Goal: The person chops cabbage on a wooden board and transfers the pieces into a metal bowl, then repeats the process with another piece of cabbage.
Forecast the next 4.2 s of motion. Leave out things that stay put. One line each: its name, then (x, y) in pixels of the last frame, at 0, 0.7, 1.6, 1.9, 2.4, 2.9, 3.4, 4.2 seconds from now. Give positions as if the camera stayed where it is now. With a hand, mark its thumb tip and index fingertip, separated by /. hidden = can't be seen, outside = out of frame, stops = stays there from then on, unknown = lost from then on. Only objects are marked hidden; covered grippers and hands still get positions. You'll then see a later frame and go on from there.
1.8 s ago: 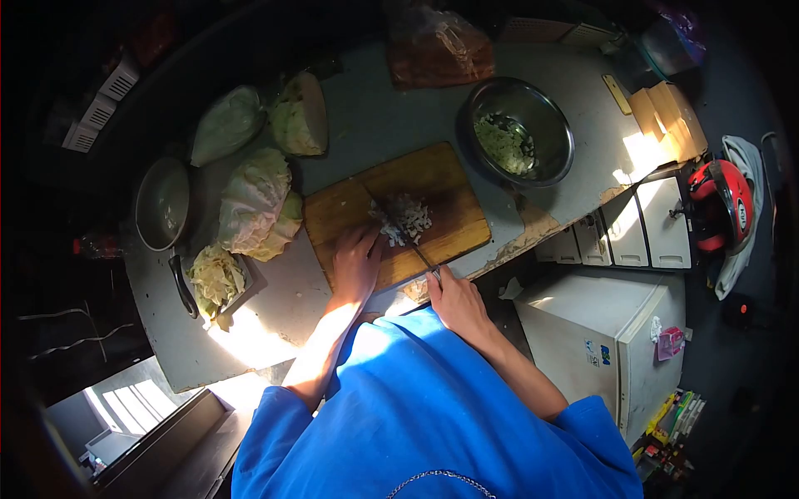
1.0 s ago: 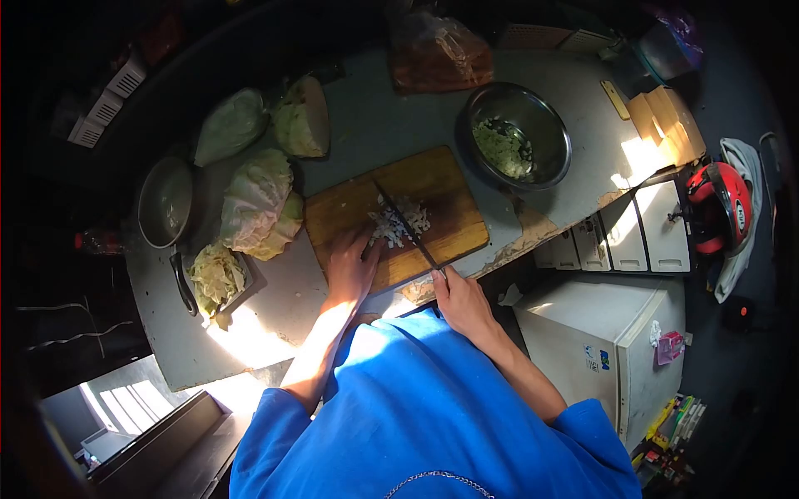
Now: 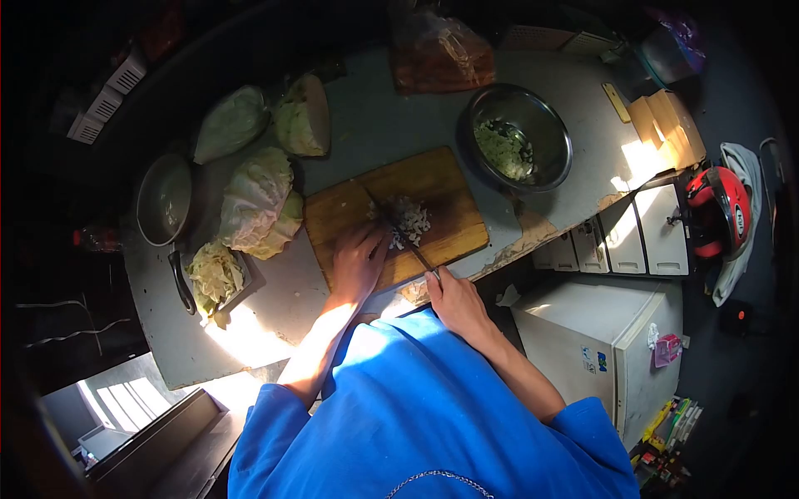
kitchen knife: (406, 237) (399, 242) (403, 242) (397, 248) (393, 250) (390, 251) (388, 252) (438, 257)
left hand: (387, 239)/(385, 230) (374, 247)/(370, 239) (371, 246)/(367, 240) (374, 247)/(370, 239) (367, 249)/(366, 241) (367, 248)/(366, 240) (355, 250)/(351, 237) (404, 251)/(408, 224)
right hand: (429, 274)/(439, 282) (426, 281)/(434, 287) (426, 279)/(436, 287) (422, 283)/(432, 290) (415, 284)/(428, 290) (418, 286)/(429, 292) (415, 288)/(426, 295) (467, 285)/(466, 315)

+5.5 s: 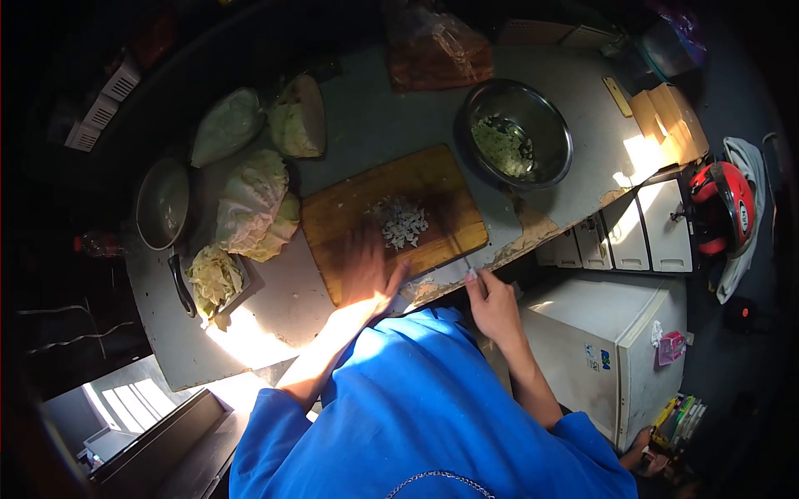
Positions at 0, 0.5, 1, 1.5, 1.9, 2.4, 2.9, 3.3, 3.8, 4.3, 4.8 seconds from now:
kitchen knife: (457, 246) (449, 254) (473, 240) (466, 239) (434, 247) (423, 241) (424, 238) (424, 236) (424, 238) (419, 238) (411, 240)
left hand: (406, 260)/(371, 224) (407, 243)/(386, 201) (409, 242)/(384, 185) (416, 227)/(424, 211) (393, 247)/(378, 216) (396, 237)/(389, 214) (401, 232)/(398, 211) (396, 233)/(389, 213) (395, 236)/(388, 214) (385, 246)/(375, 219) (378, 244)/(371, 224)
right hand: (470, 275)/(473, 279) (468, 283)/(471, 286) (482, 286)/(484, 290) (479, 285)/(481, 296) (455, 287)/(457, 294) (440, 281)/(450, 291) (442, 277)/(451, 288) (444, 275)/(450, 287) (440, 274)/(448, 286) (436, 277)/(445, 287) (430, 279)/(439, 287)

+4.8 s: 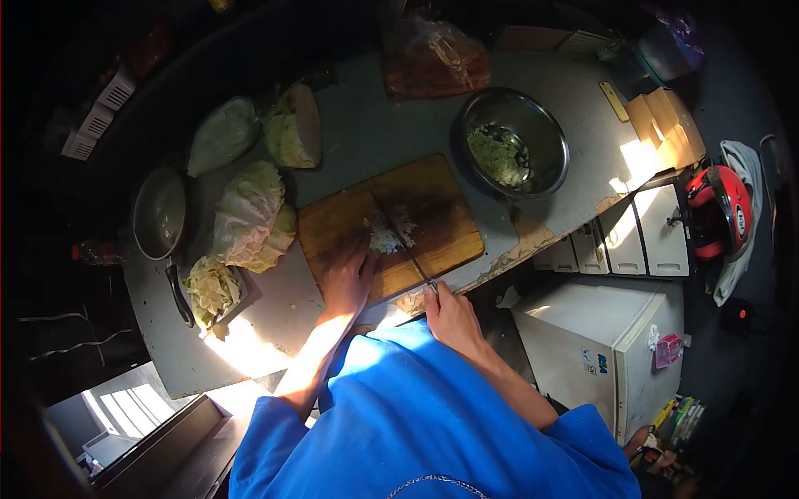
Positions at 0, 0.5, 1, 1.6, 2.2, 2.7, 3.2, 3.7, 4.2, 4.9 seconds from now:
kitchen knife: (407, 251) (406, 250) (403, 251) (395, 254) (393, 255) (391, 254) (403, 253) (394, 254) (394, 259) (390, 260)

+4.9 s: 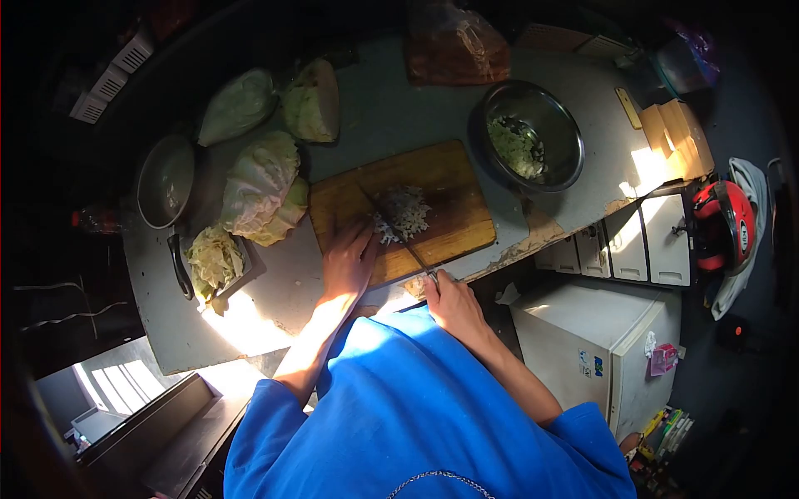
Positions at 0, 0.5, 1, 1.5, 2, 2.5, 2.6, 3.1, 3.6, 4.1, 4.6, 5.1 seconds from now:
kitchen knife: (402, 241) (405, 237) (406, 240) (401, 242) (400, 242) (400, 244) (409, 243) (444, 245) (446, 250) (457, 251) (464, 228) (479, 235)
left hand: (378, 238)/(374, 225) (387, 237)/(381, 226) (379, 241)/(377, 229) (379, 240)/(378, 232) (379, 239)/(377, 233) (376, 237)/(360, 218) (383, 239)/(384, 216) (392, 238)/(407, 204) (434, 259)/(447, 235) (417, 237)/(413, 205) (393, 207)/(371, 168) (413, 228)/(406, 184)
right hand: (428, 278)/(437, 287) (428, 279)/(436, 289) (428, 281)/(437, 290) (424, 282)/(434, 291) (425, 282)/(432, 291) (423, 279)/(428, 291) (431, 275)/(431, 301) (470, 276)/(469, 304) (471, 289)/(479, 283) (482, 292)/(491, 285) (478, 275)/(480, 287) (486, 279)/(486, 290)

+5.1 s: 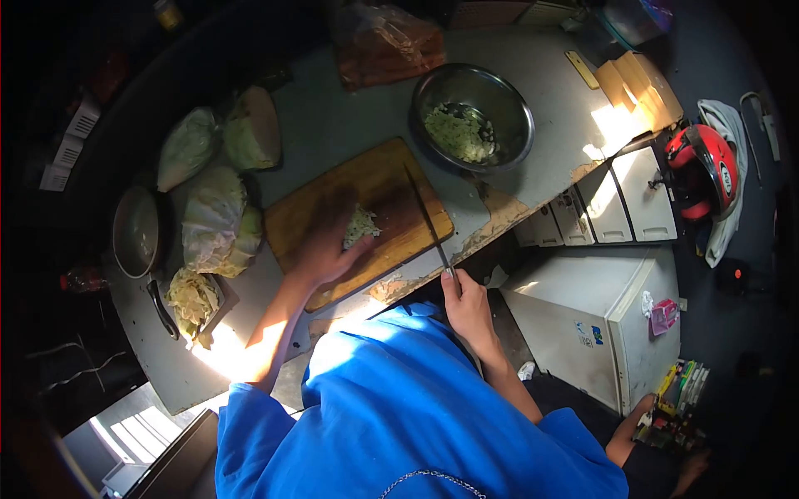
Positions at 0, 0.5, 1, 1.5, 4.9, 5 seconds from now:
kitchen knife: (432, 230) (401, 236) (441, 222) (431, 231) (391, 221) (380, 220)
left hand: (364, 235)/(349, 193) (377, 241)/(353, 192) (378, 306)/(389, 283) (389, 307)/(398, 283) (204, 317)/(199, 301) (217, 322)/(210, 307)
right hand: (446, 273)/(450, 283) (426, 272)/(433, 286) (453, 262)/(454, 280) (448, 277)/(447, 286) (423, 257)/(435, 269) (413, 258)/(426, 271)

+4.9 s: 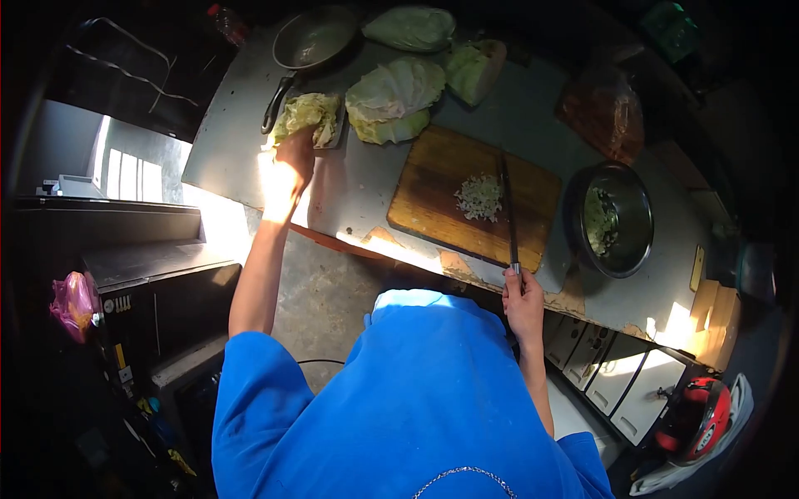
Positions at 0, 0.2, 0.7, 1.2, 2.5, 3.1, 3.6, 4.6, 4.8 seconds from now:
kitchen knife: (512, 225) (507, 216) (487, 207) (530, 252) hidden (601, 256) (573, 227) (577, 247) (583, 241)
left hand: (311, 140)/(320, 127) (317, 155)/(325, 140) (347, 203)/(355, 192) (386, 212)/(405, 199) (556, 271)/(571, 267) (540, 281)/(547, 275) (333, 142)/(330, 134) (509, 115)/(515, 114) (540, 132)/(546, 130)
right hand: (508, 269)/(503, 285) (503, 262)/(498, 280) (478, 251)/(473, 269) (511, 287)/(500, 300) unknown

